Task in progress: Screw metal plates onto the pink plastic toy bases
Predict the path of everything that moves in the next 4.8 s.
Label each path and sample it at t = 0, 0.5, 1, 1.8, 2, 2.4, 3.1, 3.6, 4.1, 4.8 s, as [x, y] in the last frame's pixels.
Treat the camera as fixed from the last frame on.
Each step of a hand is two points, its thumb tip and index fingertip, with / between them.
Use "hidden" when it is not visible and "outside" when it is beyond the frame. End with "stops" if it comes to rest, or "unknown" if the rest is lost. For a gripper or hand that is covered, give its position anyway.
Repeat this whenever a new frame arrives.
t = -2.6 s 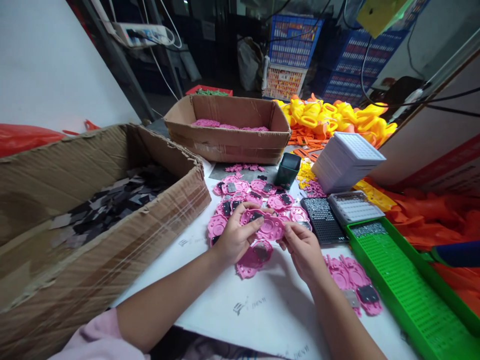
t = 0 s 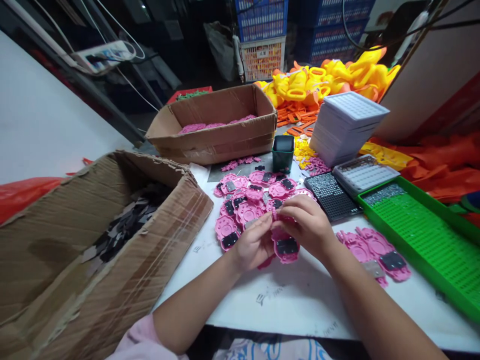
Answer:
pink toy base with dark plate: [285, 239] [283, 235] [271, 231] [266, 238] [263, 238] [264, 241] [271, 224] [273, 225] [276, 221] [271, 226]
left hand: [273, 217]/[280, 217] [276, 218]/[273, 220] [265, 212]/[266, 215] [264, 212]/[265, 218] [262, 211]/[264, 216] [262, 212]/[264, 218] [260, 221]/[261, 217] [265, 225]/[260, 224] [266, 219]/[270, 213] [269, 227]/[273, 220]
right hand: [277, 220]/[278, 216] [276, 222]/[279, 220] [276, 220]/[274, 215] [275, 227]/[274, 218] [276, 224]/[274, 218] [273, 228]/[269, 221] [261, 231]/[263, 223] [267, 228]/[270, 232] [272, 222]/[272, 226] [274, 226]/[272, 227]

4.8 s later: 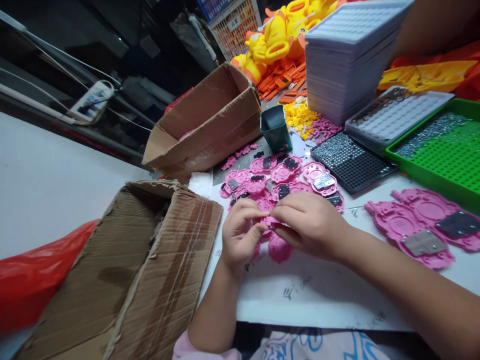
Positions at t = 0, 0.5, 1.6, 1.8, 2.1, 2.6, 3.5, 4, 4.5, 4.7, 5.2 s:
pink toy base with dark plate: [270, 223] [273, 223] [295, 198] [297, 199] [295, 200] [281, 215] [279, 221] stops
left hand: [267, 225]/[270, 215] [270, 226]/[270, 222] [270, 228]/[269, 227] [274, 236]/[272, 231] [274, 234]/[273, 234] [254, 213]/[250, 206] [261, 208]/[257, 203] [263, 206]/[259, 201] [259, 204]/[265, 200] [278, 213]/[279, 207] [281, 215]/[279, 206]
right hand: [272, 222]/[275, 222] [274, 222]/[270, 220] [283, 187]/[282, 174] [283, 186]/[282, 173] [282, 188]/[279, 175] [270, 205]/[263, 190] [267, 214]/[259, 202] [268, 212]/[260, 200] [269, 209]/[260, 196] [272, 203]/[265, 189] [277, 202]/[273, 203]

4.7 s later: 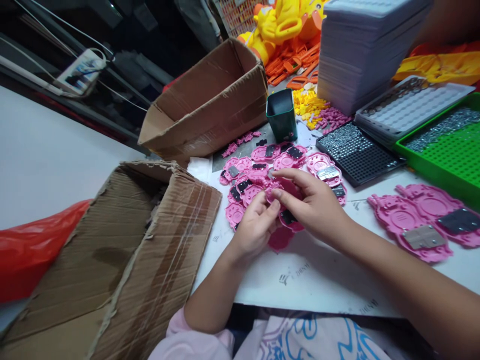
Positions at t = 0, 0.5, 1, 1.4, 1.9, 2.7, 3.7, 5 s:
pink toy base with dark plate: [283, 207] [279, 207] [264, 203] [267, 206] [273, 212] [268, 217] [255, 224] [252, 238]
left hand: [281, 199]/[281, 194] [283, 201]/[281, 193] [276, 196]/[272, 188] [278, 197]/[268, 174] [281, 203]/[279, 178] [266, 191]/[272, 198] [256, 202]/[271, 196] [246, 211]/[261, 216]
right hand: [275, 190]/[268, 175] [280, 188]/[275, 189] [279, 193]/[272, 192] [283, 195]/[278, 198] [283, 189]/[278, 189] [279, 200]/[273, 199] [279, 217]/[269, 214] [281, 214]/[273, 205]

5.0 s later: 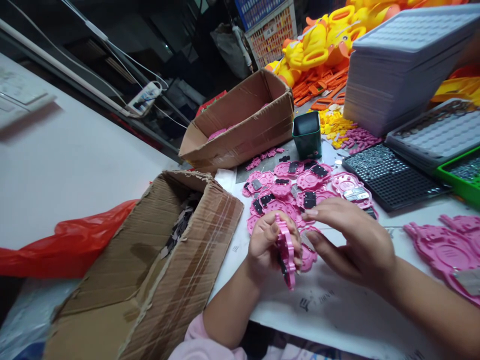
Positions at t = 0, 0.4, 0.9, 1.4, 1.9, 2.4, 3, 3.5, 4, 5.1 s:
pink toy base with dark plate: [287, 253] [281, 246] [279, 212] [392, 278] [408, 262] [415, 289] stops
pink toy base with dark plate: hidden hidden hidden hidden hidden hidden [264, 199] [297, 237] [303, 235] [322, 277]
left hand: [275, 225]/[288, 231] [269, 216]/[281, 221] [268, 200]/[272, 189] [315, 230]/[306, 209] [298, 216]/[284, 192] [290, 206]/[279, 191] [268, 195]/[265, 193] [302, 227]/[296, 201] [299, 228]/[293, 203] [331, 259]/[351, 274]
right hand: [311, 233]/[305, 223] [302, 238]/[295, 232] [287, 233]/[280, 218] [388, 290]/[391, 295] [397, 273]/[402, 263] [340, 146]/[347, 141] [336, 146]/[336, 147] [323, 249]/[318, 246] [343, 239]/[334, 233] [341, 238]/[342, 242]

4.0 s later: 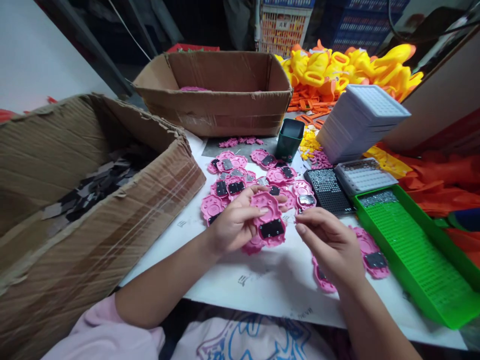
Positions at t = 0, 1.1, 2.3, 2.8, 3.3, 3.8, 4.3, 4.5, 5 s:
pink toy base with dark plate: [268, 219] [275, 254] [276, 253] [274, 232] [272, 255] [277, 247] [276, 238] [291, 241] [289, 241]
small pink plastic clip: hidden hidden hidden hidden hidden hidden [266, 146] [293, 215] [289, 215]
left hand: [267, 213]/[267, 190] [289, 241]/[297, 254] [240, 247]/[281, 255] [241, 224]/[279, 229] [246, 250]/[288, 270] [243, 234]/[287, 245] [236, 227]/[284, 206] [263, 230]/[286, 204] [285, 231]/[298, 218]
right hand: [298, 227]/[295, 221] [296, 226]/[295, 230] [228, 150]/[227, 151] [225, 139]/[225, 138] [247, 161]/[247, 161] [222, 149]/[228, 148] [263, 155]/[264, 151] [303, 225]/[298, 217] [302, 225]/[295, 221]

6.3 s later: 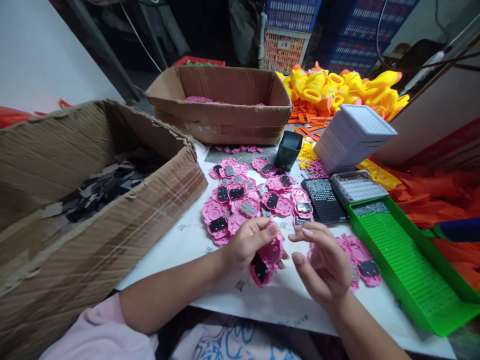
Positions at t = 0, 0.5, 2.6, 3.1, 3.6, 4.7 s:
pink toy base with dark plate: [266, 257] [263, 250] [323, 266] stops
left hand: [278, 226]/[279, 238] [270, 213]/[273, 223] unknown
right hand: [295, 253]/[303, 232] [292, 253]/[292, 235] [327, 215]/[333, 210] [309, 163]/[315, 167] unknown

